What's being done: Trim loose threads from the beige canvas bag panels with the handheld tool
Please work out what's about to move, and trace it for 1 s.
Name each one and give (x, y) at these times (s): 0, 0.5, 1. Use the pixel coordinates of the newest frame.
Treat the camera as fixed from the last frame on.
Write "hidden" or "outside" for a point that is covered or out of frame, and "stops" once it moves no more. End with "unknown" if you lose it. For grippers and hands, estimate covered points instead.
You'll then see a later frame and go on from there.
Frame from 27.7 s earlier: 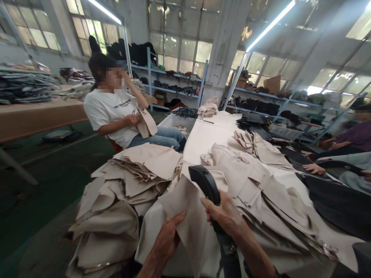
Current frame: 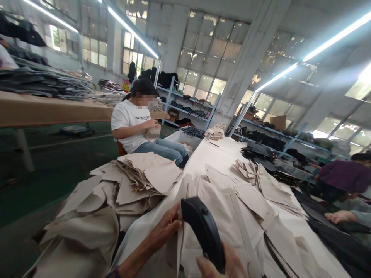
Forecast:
black handheld thread trimmer: hidden (221, 198) (215, 210)
beige canvas bag panel: (216, 220) (201, 224) (203, 232)

